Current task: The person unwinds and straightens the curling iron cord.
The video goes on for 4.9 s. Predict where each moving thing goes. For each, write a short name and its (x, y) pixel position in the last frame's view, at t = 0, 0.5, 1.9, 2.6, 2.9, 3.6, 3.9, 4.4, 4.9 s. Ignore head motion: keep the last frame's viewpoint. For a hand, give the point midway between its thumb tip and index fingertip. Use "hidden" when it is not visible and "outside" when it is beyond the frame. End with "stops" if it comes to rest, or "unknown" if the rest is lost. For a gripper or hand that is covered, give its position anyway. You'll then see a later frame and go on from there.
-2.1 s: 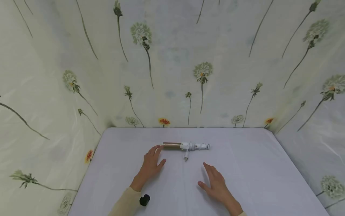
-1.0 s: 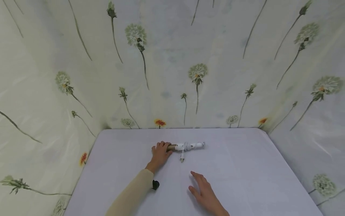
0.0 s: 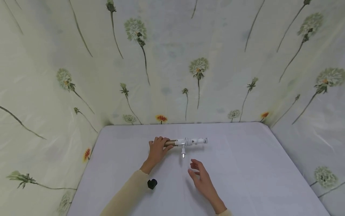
white and gold curling iron with cord: (183, 142) (184, 144) (183, 145) (183, 145) (182, 145) (182, 146) (181, 147) (181, 148) (181, 153)
left hand: (178, 142) (180, 144) (179, 145) (179, 146) (177, 146) (178, 145) (177, 146) (177, 147) (176, 151)
right hand: (195, 162) (191, 150) (195, 149) (195, 147) (195, 147) (194, 147) (195, 145) (196, 143) (197, 142)

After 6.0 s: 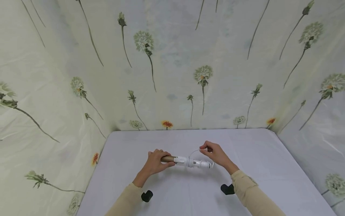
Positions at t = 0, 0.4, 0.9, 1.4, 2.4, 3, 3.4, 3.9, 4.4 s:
white and gold curling iron with cord: (185, 161) (185, 162) (185, 161) (186, 160) (187, 159) (186, 156) (184, 155) stops
right hand: (206, 149) (207, 151) (205, 156) (207, 161) (203, 167) (200, 170) (198, 172) (197, 174) (197, 176)

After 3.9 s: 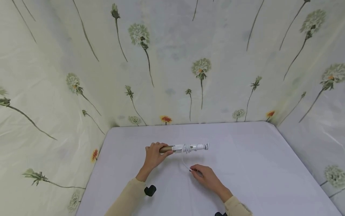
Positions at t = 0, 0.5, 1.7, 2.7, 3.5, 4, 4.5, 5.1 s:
white and gold curling iron with cord: (182, 148) (182, 149) (180, 151) (182, 152) (182, 154) (181, 156) (181, 157) (181, 160)
left hand: (178, 148) (177, 148) (176, 151) (178, 151) (178, 154) (177, 155) (177, 156) (177, 158)
right hand: (196, 168) (196, 170) (197, 171) (198, 163) (199, 157) (200, 152) (203, 147) (204, 142)

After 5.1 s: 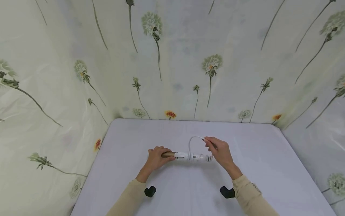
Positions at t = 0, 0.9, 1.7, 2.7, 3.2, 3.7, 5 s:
white and gold curling iron with cord: (185, 157) (184, 162) (185, 165) (186, 162) (186, 157) stops
right hand: (209, 140) (212, 141) (213, 150) (212, 157) (213, 160) (211, 161) (205, 161)

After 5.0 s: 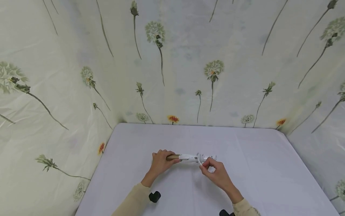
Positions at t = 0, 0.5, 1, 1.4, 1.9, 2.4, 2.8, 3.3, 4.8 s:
right hand: (207, 165) (207, 158) (209, 152) (211, 149) (212, 150) (211, 157) (208, 162) (203, 166) (208, 168)

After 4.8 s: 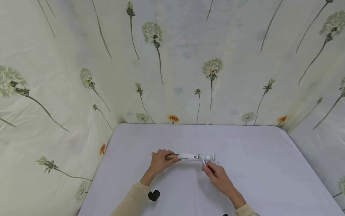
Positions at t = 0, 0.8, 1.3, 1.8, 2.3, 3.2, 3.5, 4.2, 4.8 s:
right hand: (208, 167) (213, 154) (213, 151) (215, 153) (211, 164) (202, 173) (202, 174) (205, 167) (207, 159)

